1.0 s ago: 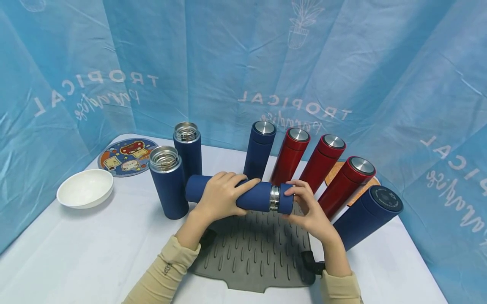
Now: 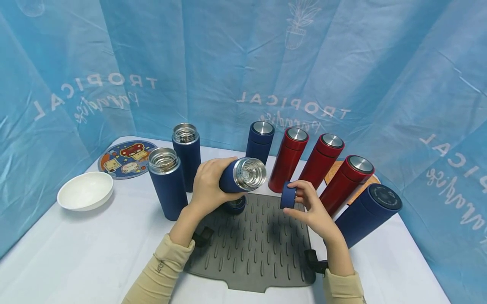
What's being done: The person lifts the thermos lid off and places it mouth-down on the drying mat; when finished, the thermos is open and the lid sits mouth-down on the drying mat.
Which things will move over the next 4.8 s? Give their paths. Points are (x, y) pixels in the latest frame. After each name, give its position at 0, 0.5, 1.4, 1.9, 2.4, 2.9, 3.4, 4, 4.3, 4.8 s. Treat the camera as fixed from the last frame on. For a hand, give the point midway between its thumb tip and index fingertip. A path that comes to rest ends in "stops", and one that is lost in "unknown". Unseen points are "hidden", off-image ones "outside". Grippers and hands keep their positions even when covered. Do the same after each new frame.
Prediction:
blue thermos body: (237, 177) (225, 163) (225, 165) (223, 159) stops
blue thermos lid: (288, 196) (286, 197) (283, 198) (282, 199) (281, 198) (272, 196) (258, 203) stops
left hand: (236, 176) (223, 159) (222, 159) (218, 148) stops
right hand: (282, 197) (278, 198) (276, 200) (275, 201) (275, 199) (263, 193) (249, 200) (245, 203) (245, 202) (272, 196)

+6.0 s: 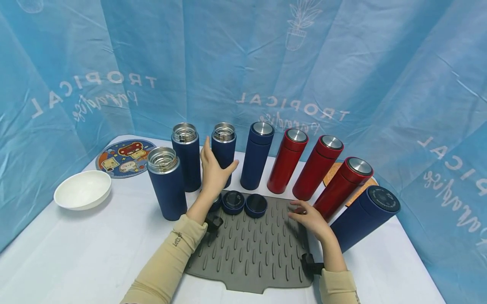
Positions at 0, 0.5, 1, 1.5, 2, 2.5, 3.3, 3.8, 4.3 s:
blue thermos body: (255, 162) (255, 162) (255, 162) (256, 162) (256, 162) (256, 161) (256, 164) (256, 161) (247, 170)
blue thermos lid with silver top: (262, 133) (262, 133) (262, 133) (261, 133) (261, 133) (261, 132) (261, 136) (258, 135) (264, 159)
left hand: (218, 148) (237, 157) (249, 156) (251, 153) (252, 148) (252, 147) (251, 151) (251, 149) (248, 167)

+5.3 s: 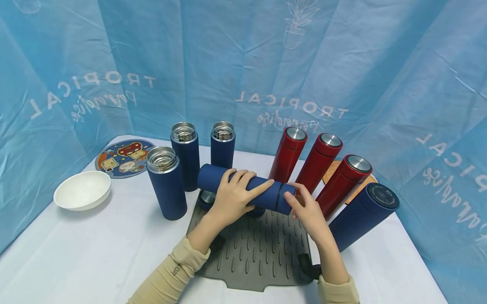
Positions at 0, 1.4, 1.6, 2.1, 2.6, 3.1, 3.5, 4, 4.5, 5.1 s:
blue thermos body: (238, 186) (239, 191) (239, 191) (237, 194) stops
left hand: (260, 193) (246, 193) stops
right hand: (281, 189) (283, 193) (282, 195) (279, 201) (278, 200) (282, 192) (282, 193) (283, 192) (281, 194) (279, 198)

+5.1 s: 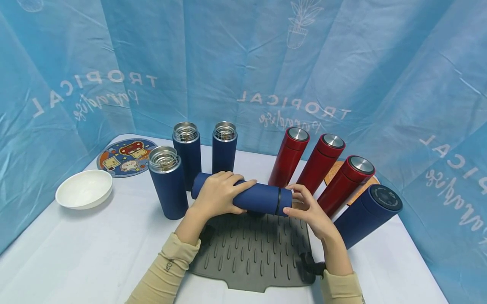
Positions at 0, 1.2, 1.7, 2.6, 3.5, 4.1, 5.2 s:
blue thermos body: (236, 193) (234, 193) (234, 192) (234, 193) (237, 195) (235, 193) (253, 175)
blue thermos lid with silver top: (285, 202) (285, 203) (285, 202) (285, 203) (287, 205) (288, 202) (296, 199)
left hand: (246, 196) (246, 196) (245, 196) (245, 196) (247, 198) (246, 196) (246, 177)
right hand: (281, 198) (281, 197) (282, 195) (282, 195) (280, 198) (281, 195) (291, 190)

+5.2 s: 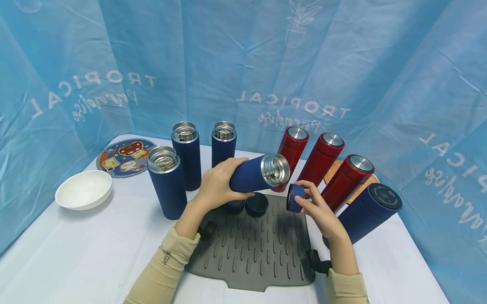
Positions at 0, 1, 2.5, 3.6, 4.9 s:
blue thermos body: (252, 175) (258, 163) (259, 159) stops
blue thermos lid with silver top: (295, 198) (294, 199) (291, 200) (277, 207) (279, 208)
left hand: (245, 177) (253, 164) (252, 153) (249, 157) unknown
right hand: (291, 190) (289, 191) (285, 193) (268, 205) (286, 165)

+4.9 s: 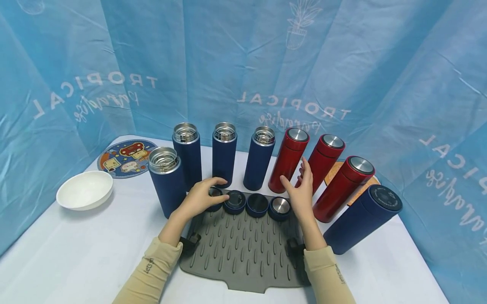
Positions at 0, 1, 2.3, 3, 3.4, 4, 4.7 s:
red thermos with lid: (289, 159) (288, 159) (286, 170) (278, 199) (272, 204) (270, 203) (274, 199)
right hand: (286, 166) (284, 154) (277, 165) (258, 192) (249, 198) unknown

